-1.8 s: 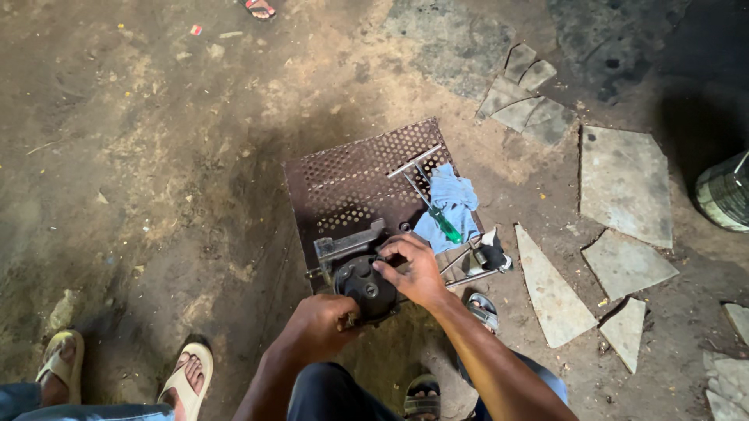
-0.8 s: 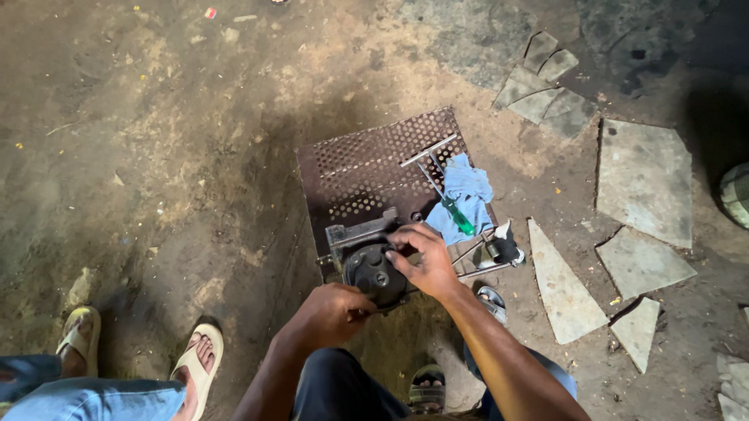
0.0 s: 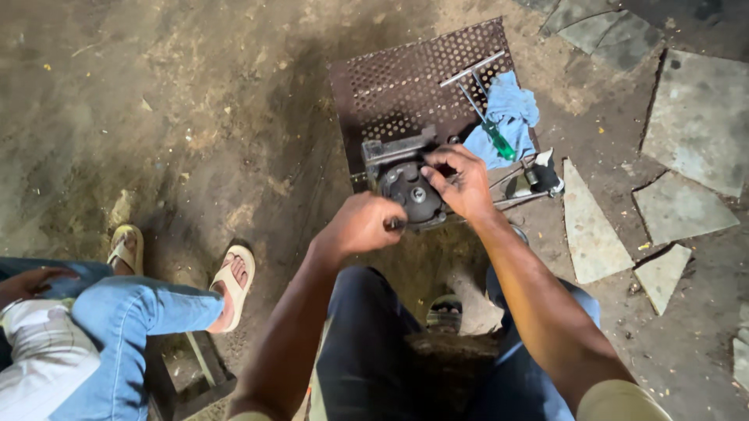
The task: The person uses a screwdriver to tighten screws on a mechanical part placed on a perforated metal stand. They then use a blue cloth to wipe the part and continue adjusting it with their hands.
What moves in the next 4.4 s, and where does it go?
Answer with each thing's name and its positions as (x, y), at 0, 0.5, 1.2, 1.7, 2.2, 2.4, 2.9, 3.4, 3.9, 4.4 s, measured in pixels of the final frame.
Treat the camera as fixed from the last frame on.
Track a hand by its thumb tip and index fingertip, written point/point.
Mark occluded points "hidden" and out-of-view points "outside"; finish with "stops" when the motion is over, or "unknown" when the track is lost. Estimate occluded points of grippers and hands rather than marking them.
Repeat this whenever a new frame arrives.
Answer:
green-handled screwdriver: (489, 126) (489, 126) (489, 126) (494, 131) (529, 119) (507, 144) (470, 163) (460, 170) (455, 182) (460, 178)
left hand: (399, 236)/(398, 222) (395, 185)/(393, 180) (392, 179)/(391, 169) (424, 204)/(423, 194) (421, 210)/(424, 191) stops
right hand: (421, 168)/(426, 155) (438, 214)/(435, 198) (428, 219)/(434, 208) (501, 155)/(518, 139) (535, 97)/(553, 78) (525, 135)/(554, 93) (473, 156)/(498, 122) (467, 168)/(485, 145) (467, 183)/(471, 162) (462, 183)/(477, 150)

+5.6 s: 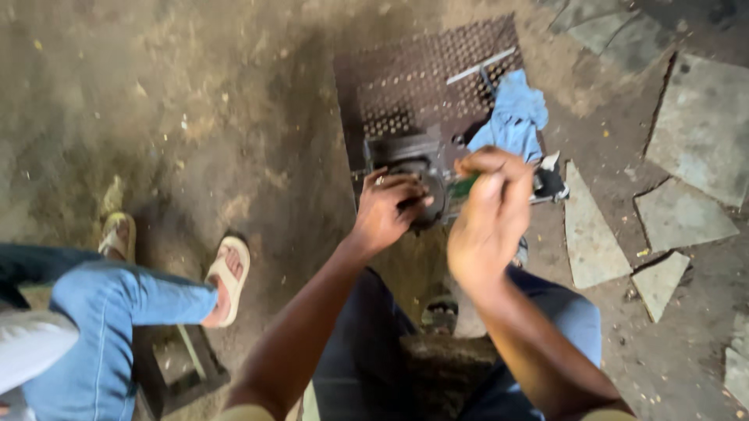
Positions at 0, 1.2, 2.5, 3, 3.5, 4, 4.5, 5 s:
green-handled screwdriver: (459, 188) (470, 182) (454, 182) (457, 177) (462, 173) (455, 181) (447, 180) (448, 191)
right hand: (494, 177)/(481, 165) (513, 154)/(487, 164) (493, 168)/(479, 161) (491, 168)/(469, 160) (432, 169)/(457, 148) (426, 182)/(439, 151) (429, 179)/(441, 156) (429, 194)/(432, 177)

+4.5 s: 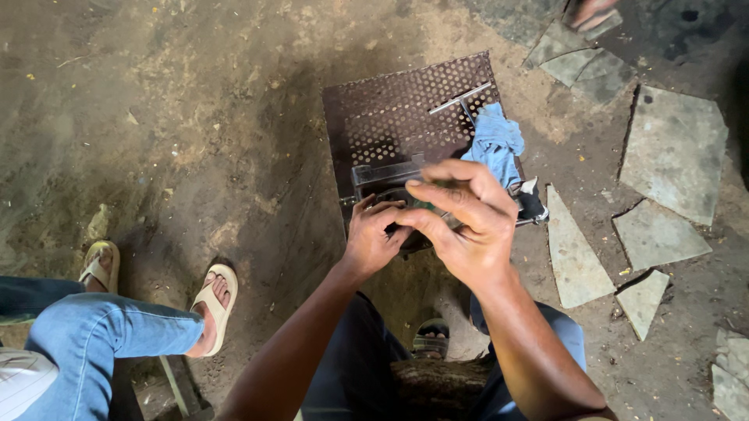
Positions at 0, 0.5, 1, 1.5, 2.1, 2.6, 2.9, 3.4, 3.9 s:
green-handled screwdriver: (426, 208) (427, 219) (419, 221) (431, 212) (421, 215) (438, 206) (429, 227) (422, 228) (418, 229)
right hand: (409, 207)/(419, 186) (409, 221)/(411, 206) (418, 217)/(425, 200) (451, 202)/(435, 203) (448, 210)/(425, 201) (471, 187)/(454, 186) (461, 214)/(447, 227) (469, 219)/(462, 245) (450, 230)/(441, 254)

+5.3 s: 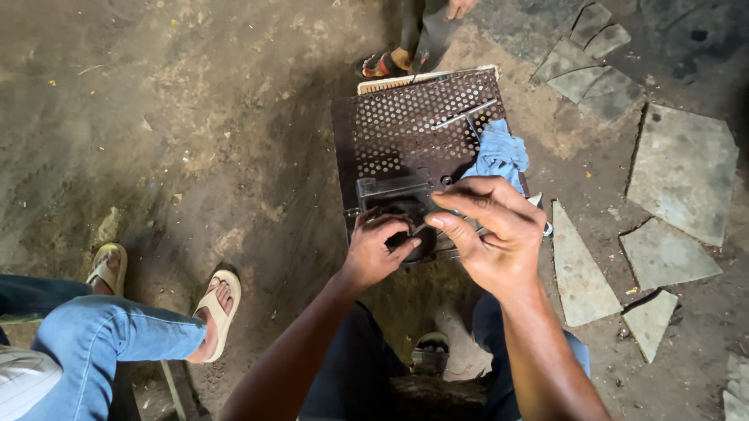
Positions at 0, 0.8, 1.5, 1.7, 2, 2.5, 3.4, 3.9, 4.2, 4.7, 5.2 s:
green-handled screwdriver: (435, 220) (429, 225) (429, 229) (433, 223) (428, 228) (430, 224) (435, 220) (438, 226) (440, 232) stops
left hand: (417, 243)/(408, 229) (415, 245)/(410, 231) (417, 244)/(409, 231) (418, 245)/(410, 232) (418, 243)/(411, 230) (418, 247)/(409, 234) (418, 247)/(408, 233) (384, 230)/(392, 217) (388, 232)/(386, 212) (393, 225)/(385, 216) (391, 226)/(385, 218)
right hand: (430, 216)/(442, 194) (422, 238)/(430, 215) (429, 236)/(431, 213) (427, 233)/(436, 206) (430, 235)/(433, 214) (429, 230)/(432, 211) (433, 224)/(443, 201) (442, 224)/(454, 210) (452, 237)/(459, 216) (442, 243)/(453, 221) (450, 234)/(459, 216)

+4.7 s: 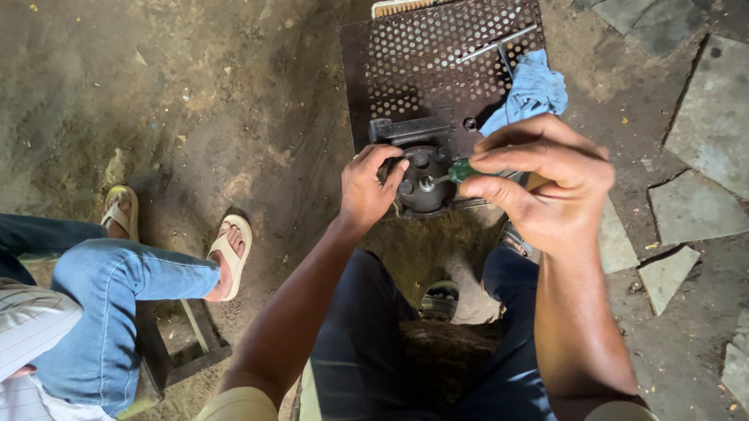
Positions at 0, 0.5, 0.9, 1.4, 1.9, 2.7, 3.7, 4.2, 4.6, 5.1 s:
green-handled screwdriver: (460, 173) (466, 170) (468, 167) (464, 168) (470, 163) (463, 178) (537, 117) (516, 122) (509, 114) (505, 120)
right hand: (466, 182)/(482, 155) (476, 172)/(490, 149) (481, 164)/(490, 143) (476, 172)/(488, 151) (481, 169)/(490, 141) (521, 164)/(501, 159) (606, 92)/(600, 103) (515, 121)/(533, 116) (518, 111)/(526, 108) (502, 122)/(507, 115)

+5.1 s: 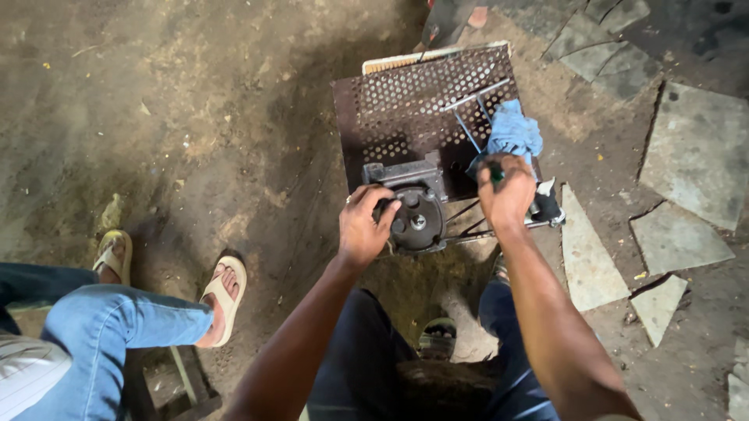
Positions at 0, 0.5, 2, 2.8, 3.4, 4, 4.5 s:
right hand: (483, 163)/(486, 157) (427, 203)/(428, 190) (427, 203)/(421, 181) (424, 201)/(422, 187) (424, 203)/(428, 189) stops

